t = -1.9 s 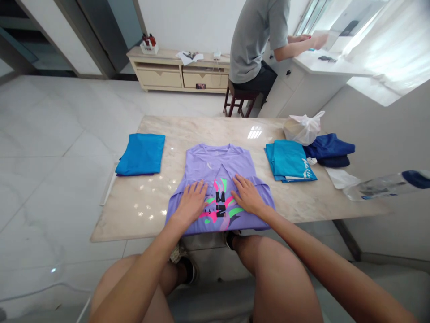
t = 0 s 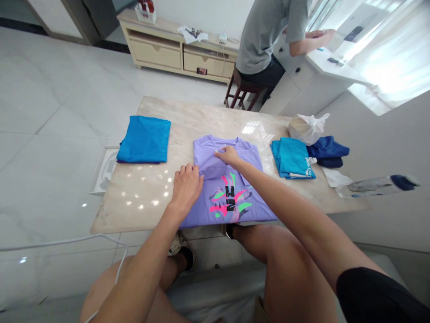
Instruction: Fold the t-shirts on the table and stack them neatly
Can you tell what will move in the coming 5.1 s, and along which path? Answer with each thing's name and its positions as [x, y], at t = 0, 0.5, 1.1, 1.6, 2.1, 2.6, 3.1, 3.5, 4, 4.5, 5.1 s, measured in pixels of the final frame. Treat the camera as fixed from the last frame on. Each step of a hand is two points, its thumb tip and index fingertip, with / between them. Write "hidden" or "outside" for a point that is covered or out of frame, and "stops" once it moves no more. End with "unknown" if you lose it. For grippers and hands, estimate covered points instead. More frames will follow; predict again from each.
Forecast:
purple printed t-shirt: [228, 180] [229, 179] [230, 180] [229, 181] [229, 181] [229, 180] [228, 181] [226, 181] [227, 194] [226, 196] [228, 200]
left hand: [201, 175]/[199, 171] [222, 179]/[220, 172] [221, 154]/[221, 150] [223, 157]/[220, 154] [223, 155]/[222, 154] [228, 169]/[224, 159] [219, 178]/[221, 169] [218, 168]/[219, 156] [216, 194]/[217, 181] [197, 181]/[190, 168] [208, 185]/[200, 180]
right hand: [214, 154]/[218, 151] [252, 163]/[250, 163] [272, 167]/[267, 167] [255, 173]/[252, 172] [246, 177]/[243, 174] [243, 177]/[244, 178] [240, 168]/[236, 160] [242, 164]/[240, 154] [245, 188]/[243, 177] [251, 177]/[249, 163] [253, 178]/[248, 172]

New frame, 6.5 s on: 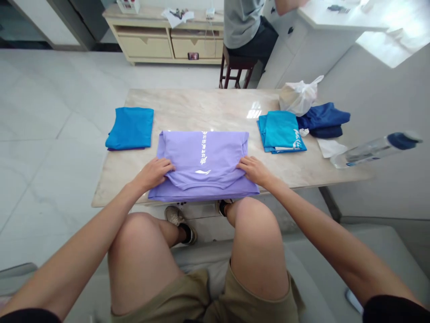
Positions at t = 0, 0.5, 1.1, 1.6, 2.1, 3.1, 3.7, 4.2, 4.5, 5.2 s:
purple printed t-shirt: [204, 165] [204, 167] [202, 168] [201, 160] [200, 161] [200, 163] [190, 161] [181, 164] [184, 164] [180, 163]
left hand: [161, 173]/[173, 172] [163, 182]/[169, 181] [189, 167]/[182, 154] [198, 162]/[195, 151] [197, 172]/[197, 164] [253, 182]/[249, 176] [215, 171]/[211, 162] [168, 174]/[163, 169] [167, 174]/[166, 171] [170, 175]/[169, 174]
right hand: [245, 169]/[236, 169] [249, 178]/[244, 177] [227, 165]/[230, 153] [241, 138]/[244, 138] [241, 133]/[242, 134] [243, 139]/[249, 141] [209, 125]/[210, 119] [166, 128]/[170, 128] [169, 137]/[170, 134] [163, 132]/[166, 131]

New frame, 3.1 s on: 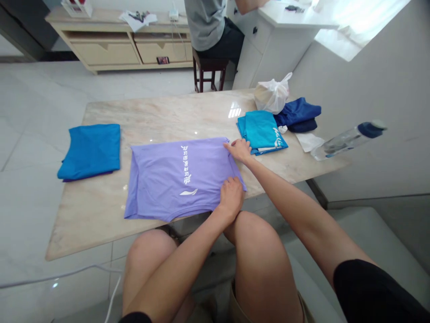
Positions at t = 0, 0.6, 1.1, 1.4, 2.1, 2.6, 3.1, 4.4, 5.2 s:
purple printed t-shirt: [183, 178] [169, 180] [160, 185] [164, 183] [159, 184] [161, 184] [158, 187] [162, 186] [171, 186]
left hand: [241, 190]/[237, 184] [198, 189]/[193, 180] [145, 200]/[139, 195] [144, 200]/[143, 195] [147, 201]/[147, 200] [149, 205]/[150, 207] [113, 207]/[119, 216] [156, 187]/[137, 177] [144, 192]/[148, 191]
right hand: [226, 145]/[232, 146] [186, 137]/[185, 130] [136, 146]/[142, 144] [143, 155]/[144, 150] [134, 151]/[137, 149] [141, 151]/[146, 149] [134, 143]/[136, 143] [157, 157]/[154, 147] [178, 189]/[166, 175]

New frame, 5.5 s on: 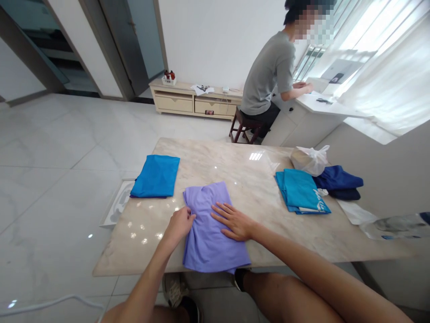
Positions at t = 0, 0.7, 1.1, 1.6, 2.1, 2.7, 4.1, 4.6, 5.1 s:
purple printed t-shirt: [212, 228] [215, 225] [214, 224] [212, 197] [213, 211] [214, 225] [209, 204] [163, 159] [161, 174]
left hand: [192, 215]/[191, 214] [198, 208]/[193, 218] [206, 211]/[196, 217] [192, 195]/[187, 194] [197, 208]/[190, 208] [204, 244]/[190, 251] [149, 202]/[150, 200] [106, 217]/[100, 220] [118, 214]/[115, 215]
right hand: [221, 231]/[210, 216] [229, 209]/[233, 212] [223, 210]/[229, 215] [236, 190]/[235, 193] [238, 187]/[240, 188] [233, 210]/[234, 206] [216, 194]/[214, 194] [172, 163]/[172, 162] [163, 166]/[165, 158]

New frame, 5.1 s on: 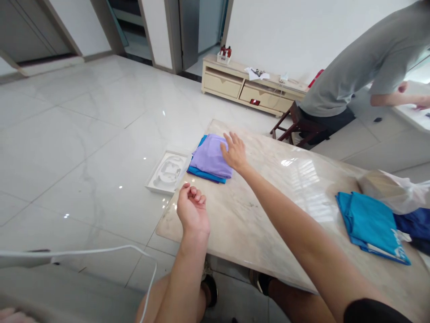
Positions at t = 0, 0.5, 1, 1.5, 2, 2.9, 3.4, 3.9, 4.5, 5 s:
turquoise t-shirt with logos and white lettering: [374, 226] [374, 226] [374, 226] [374, 226] [374, 226] [374, 226] [373, 219] [396, 216] [280, 233] [306, 206]
left hand: [192, 186]/[187, 186] [201, 181]/[198, 182] [336, 236]/[315, 236] [312, 220]/[304, 224] [279, 230]/[274, 210] [287, 246]/[279, 232] [288, 232]/[282, 227] [286, 225]/[281, 221] [306, 217]/[285, 220] [285, 189]/[272, 191]
right hand: [222, 149]/[223, 141] [225, 178]/[218, 164] [305, 241]/[303, 223] [304, 240]/[302, 223] [308, 239]/[302, 223] [305, 245]/[302, 226] [354, 225]/[357, 228] [428, 215]/[420, 216] [292, 223]/[299, 240] [381, 197]/[356, 197]

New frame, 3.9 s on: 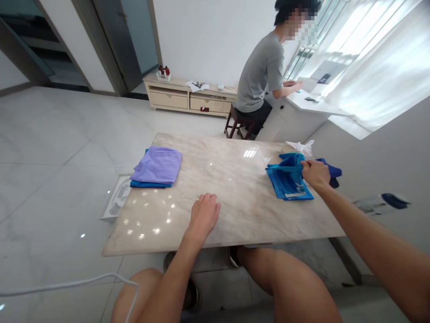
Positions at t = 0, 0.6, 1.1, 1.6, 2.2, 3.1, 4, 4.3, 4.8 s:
turquoise t-shirt with logos and white lettering: [294, 171] [205, 210] [221, 184] [213, 204] [222, 205] [248, 249] [272, 281] [234, 248] [232, 220]
left hand: [217, 204]/[216, 203] [214, 191]/[211, 199] [195, 176]/[194, 180] [185, 179]/[181, 180] [199, 181]/[192, 171] [220, 242]/[178, 202] [175, 308]/[152, 275] [168, 226]/[164, 223] [211, 220]/[205, 205]
right hand: [300, 164]/[300, 167] [213, 199]/[218, 210] [254, 162]/[251, 167] [269, 191]/[267, 182] [221, 190]/[220, 194] [319, 218]/[323, 223] [376, 216]/[354, 210] [313, 203]/[303, 201] [258, 211]/[255, 199]

